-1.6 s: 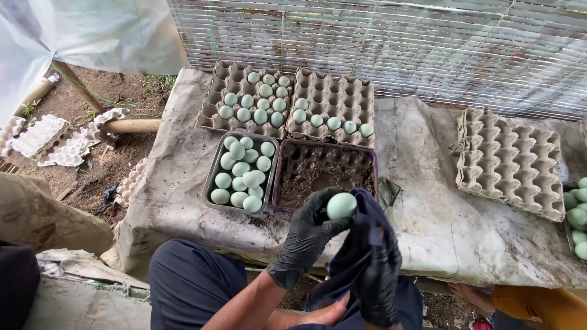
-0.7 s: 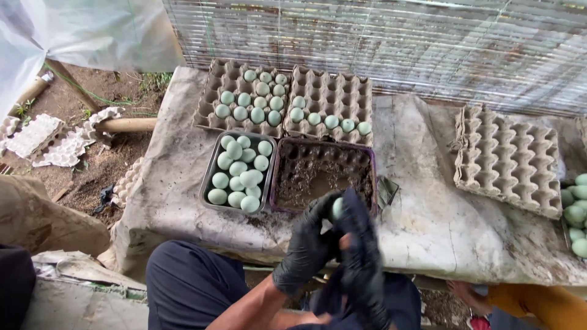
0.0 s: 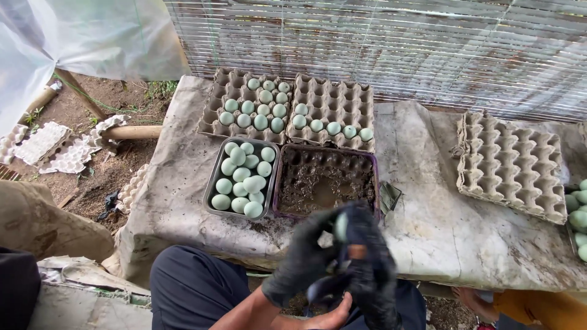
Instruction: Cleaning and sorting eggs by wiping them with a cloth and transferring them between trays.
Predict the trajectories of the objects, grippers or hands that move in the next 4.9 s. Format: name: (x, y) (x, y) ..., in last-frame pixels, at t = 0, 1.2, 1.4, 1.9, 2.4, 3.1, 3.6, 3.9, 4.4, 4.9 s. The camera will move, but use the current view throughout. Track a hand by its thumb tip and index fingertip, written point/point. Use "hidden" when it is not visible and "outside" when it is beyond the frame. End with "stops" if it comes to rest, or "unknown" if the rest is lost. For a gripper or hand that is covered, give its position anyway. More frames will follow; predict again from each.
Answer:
dark blue cloth: (353, 248) (352, 242) (341, 212) (330, 274) (335, 238) (348, 254) (364, 245) (335, 231) (356, 231) (331, 258)
pale green egg: (343, 226) (331, 220) (340, 238) (307, 202) (331, 229) (337, 229) (314, 207) (320, 213) (333, 224) (334, 226)
left hand: (342, 247)/(344, 210) (333, 244)/(327, 205) (345, 261)/(343, 225) (315, 222)/(296, 191) (335, 250)/(338, 220) (341, 255)/(333, 215) (312, 217)/(309, 192) (334, 247)/(334, 215) (341, 250)/(327, 211) (339, 244)/(328, 213)
right hand: (364, 241)/(355, 209) (361, 237)/(352, 212) (344, 227)/(329, 203) (338, 256)/(338, 233) (330, 240)/(330, 214) (358, 212)/(342, 200) (385, 239)/(390, 221) (318, 242)/(326, 204) (353, 246)/(352, 220) (359, 224)/(338, 203)

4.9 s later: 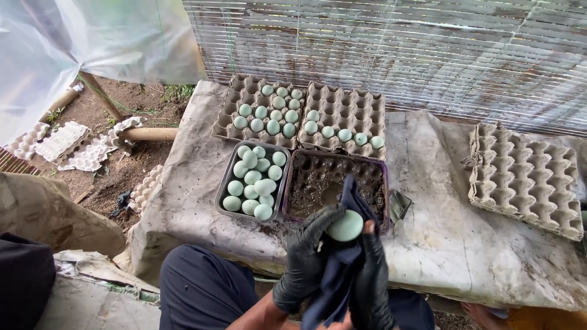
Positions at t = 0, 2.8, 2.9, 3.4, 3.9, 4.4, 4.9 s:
dark blue cloth: (341, 257) hidden hidden hidden (339, 270) (345, 207) (336, 210)
pale green egg: (345, 225) (326, 116) stops
pale green egg: (265, 187) (265, 187) (265, 187) (259, 179) (297, 192) (346, 229) (344, 227)
left hand: (349, 242)/(340, 211) (292, 126)/(293, 114) (269, 149)/(269, 136) (264, 191)/(266, 173) (286, 185)/(294, 180) (342, 242)/(343, 216) (340, 235)/(347, 226)

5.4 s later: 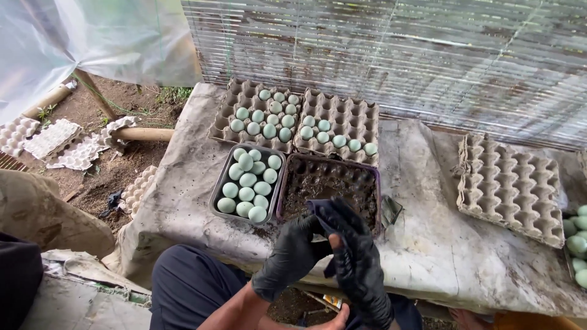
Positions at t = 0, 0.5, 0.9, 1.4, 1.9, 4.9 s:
dark blue cloth: (327, 220) (341, 252) (342, 213) (343, 210) (341, 218) hidden
pale green egg: (333, 227) (323, 219) (336, 229) (336, 228) (341, 236) (341, 123)
left hand: (341, 249)/(340, 226) (324, 237)/(317, 202) (344, 250)/(342, 217) (343, 245)/(340, 215) (345, 256)/(343, 222) (289, 135)/(287, 129)
right hand: (337, 239)/(326, 220) (366, 243)/(366, 229) (353, 237)/(344, 213) (354, 229)/(345, 214) (352, 232)/(343, 211) unknown

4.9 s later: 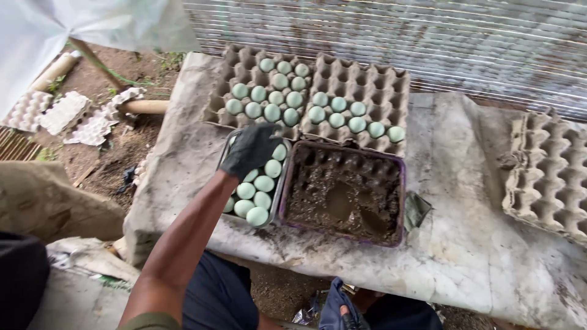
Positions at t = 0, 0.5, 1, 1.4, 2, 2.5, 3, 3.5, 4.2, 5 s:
dark blue cloth: hidden hidden (336, 315) (306, 274) (302, 292) (306, 317) (318, 319) (314, 285) (336, 299) (362, 278)
pale green egg: (257, 216) (262, 210) (282, 223) (297, 243) (331, 284) (324, 254) (318, 229) (332, 262) (346, 269) (363, 278)
left hand: (281, 140)/(279, 132) (260, 226)/(262, 204) (262, 224)/(269, 219) (309, 275)/(321, 267) (307, 309)/(317, 287) (318, 275)/(324, 263) (282, 235)/(313, 237) (310, 273)/(322, 236) (339, 294)/(346, 263) outside/(348, 305)

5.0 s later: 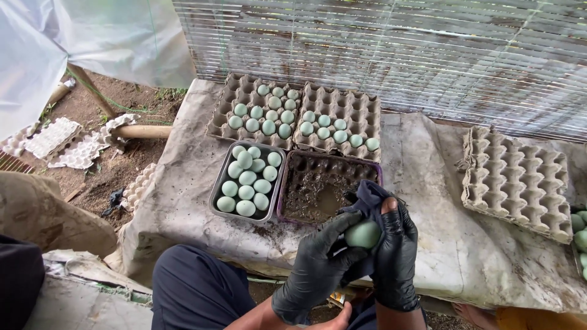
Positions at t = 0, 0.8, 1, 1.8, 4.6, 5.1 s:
dark blue cloth: (367, 206) (347, 204) (353, 204) (369, 208) hidden hidden
pale green egg: (362, 235) (346, 226) (351, 224) (364, 226) (357, 121) (357, 121)
pale green egg: (244, 159) (244, 159) (244, 159) (244, 159) (244, 159) (247, 148)
left hand: (362, 258)/(359, 219) (353, 247)/(354, 216) (354, 245)/(346, 200) (368, 247)/(367, 214) (249, 166)/(243, 145) (255, 155)/(250, 144)
right hand: (389, 204)/(370, 190) (353, 247)/(352, 189) (375, 208)/(350, 196) (386, 222)/(354, 218) unknown

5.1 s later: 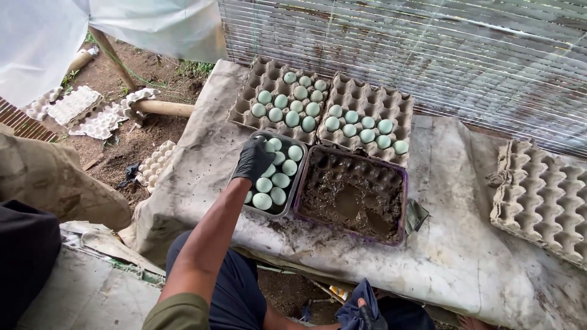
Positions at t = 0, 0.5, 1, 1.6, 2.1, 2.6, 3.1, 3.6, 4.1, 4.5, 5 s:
dark blue cloth: hidden hidden (396, 238) (391, 241) (390, 232) (393, 223) (382, 235) (356, 303) (403, 237) (414, 248) (386, 285)
pale green egg: (263, 148) (328, 218) (399, 288) (388, 283) (378, 262) (386, 281) (385, 277) (346, 219) (406, 288) (397, 266) (391, 260)
left hand: (272, 155)/(266, 142) (317, 205)/(334, 208) (393, 278)/(400, 253) (373, 269)/(382, 258) (360, 244)/(375, 237) (364, 248)/(384, 250) (366, 249)/(370, 211) (327, 199)/(354, 201) (409, 297)/(410, 251) (397, 276)/(400, 248) (383, 278)/(385, 244)

